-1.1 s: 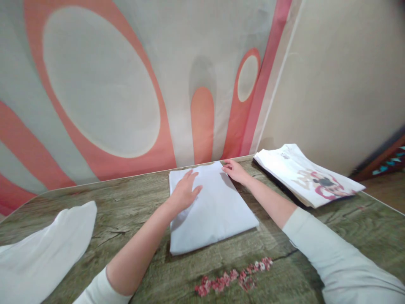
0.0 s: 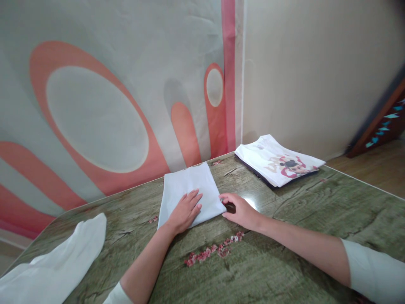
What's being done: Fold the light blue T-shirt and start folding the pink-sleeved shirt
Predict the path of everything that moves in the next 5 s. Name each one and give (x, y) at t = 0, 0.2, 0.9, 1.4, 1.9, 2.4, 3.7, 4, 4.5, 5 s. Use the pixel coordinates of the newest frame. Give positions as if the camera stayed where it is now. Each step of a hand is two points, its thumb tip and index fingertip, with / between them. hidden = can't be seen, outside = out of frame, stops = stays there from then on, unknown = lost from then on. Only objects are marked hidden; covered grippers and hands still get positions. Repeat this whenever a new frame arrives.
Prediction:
light blue T-shirt: (189, 193) (189, 193) (192, 199) (198, 206) (200, 208) (198, 212) (200, 209) (198, 218) (205, 226) (211, 226)
right hand: (226, 214)/(220, 198) (225, 212)/(219, 198) (226, 214)/(221, 200) (229, 237)/(217, 222) (231, 236)/(218, 230) (237, 240)/(223, 232) (238, 236)/(223, 228) (251, 237)/(234, 236) (261, 240)/(265, 242) (211, 181)/(213, 177)

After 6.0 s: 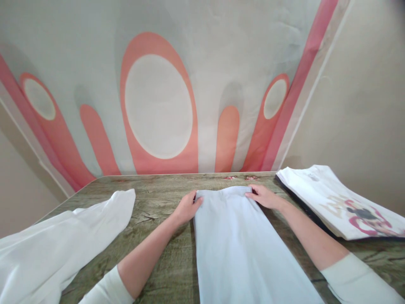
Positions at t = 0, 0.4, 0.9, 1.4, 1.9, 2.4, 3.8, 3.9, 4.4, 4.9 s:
light blue T-shirt: (242, 243) (240, 243) (239, 243) (237, 242) (224, 232) (228, 214) (233, 194) stops
left hand: (202, 198)/(199, 202) (198, 193)/(200, 194) (198, 197)/(196, 187) (227, 227)/(229, 208) (247, 267)/(251, 234) (237, 248)/(252, 236) (210, 226)/(218, 205) (206, 223)/(216, 205) (204, 211)/(211, 204) (201, 222)/(206, 207)
right hand: (246, 194)/(248, 196) (247, 187)/(251, 194) (245, 188)/(245, 186) (246, 190)/(244, 189) (246, 191)/(244, 186) (258, 185)/(254, 182) (246, 193)/(247, 185) (245, 194)/(243, 184) (243, 195)/(238, 186) (242, 195)/(239, 185)

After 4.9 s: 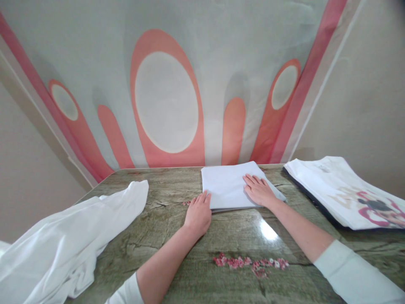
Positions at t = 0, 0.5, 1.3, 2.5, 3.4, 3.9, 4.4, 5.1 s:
light blue T-shirt: (237, 186) (238, 187) (237, 185) (235, 185) (235, 185) (234, 184) (235, 190) (241, 217)
left hand: (206, 209)/(212, 196) (205, 214)/(207, 205) (221, 224)/(223, 205) unknown
right hand: (246, 186)/(244, 177) (247, 186)/(244, 178) (224, 207)/(221, 193) (288, 204)/(284, 200) (289, 203)/(291, 207) (264, 198)/(262, 184) (257, 200)/(269, 192) (238, 196)/(232, 182)

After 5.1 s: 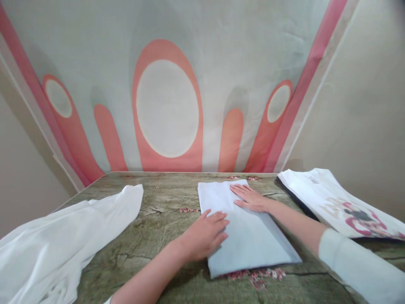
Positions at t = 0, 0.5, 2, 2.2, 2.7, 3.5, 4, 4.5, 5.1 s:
light blue T-shirt: (240, 225) (227, 216) (214, 194) (213, 194) (215, 194) (215, 195) (214, 195) (215, 196) (220, 196)
left hand: (227, 236)/(232, 225) (228, 236)/(226, 215) (206, 202)/(205, 191) stops
right hand: (236, 203)/(230, 189) (227, 218)/(225, 205) (247, 219)/(246, 207) (246, 217)/(245, 205) (255, 218)/(246, 207) (257, 222)/(251, 219) (254, 224)/(244, 213) (263, 244)/(249, 233) (258, 241)/(243, 227)

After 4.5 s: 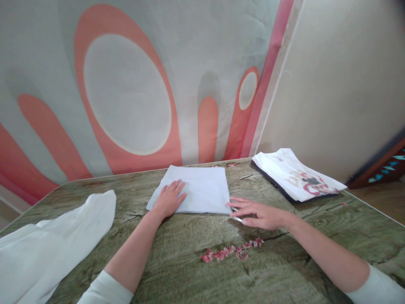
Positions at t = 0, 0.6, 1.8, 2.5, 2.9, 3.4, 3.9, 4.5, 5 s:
light blue T-shirt: (193, 189) (195, 189) (198, 201) (207, 214) (208, 224) (208, 224) (208, 224) (208, 224) (212, 223)
left hand: (185, 194)/(185, 184) (220, 220)/(225, 209) (218, 227)/(220, 204) (224, 226)/(224, 210) (222, 227)/(218, 205) unknown
right hand: (244, 223)/(231, 217) (239, 222)/(226, 213) (237, 205)/(236, 190) (237, 249)/(234, 232) (210, 205)/(203, 194) (204, 181)/(201, 174) (223, 201)/(215, 188) (216, 195)/(211, 183) (187, 251)/(174, 226)

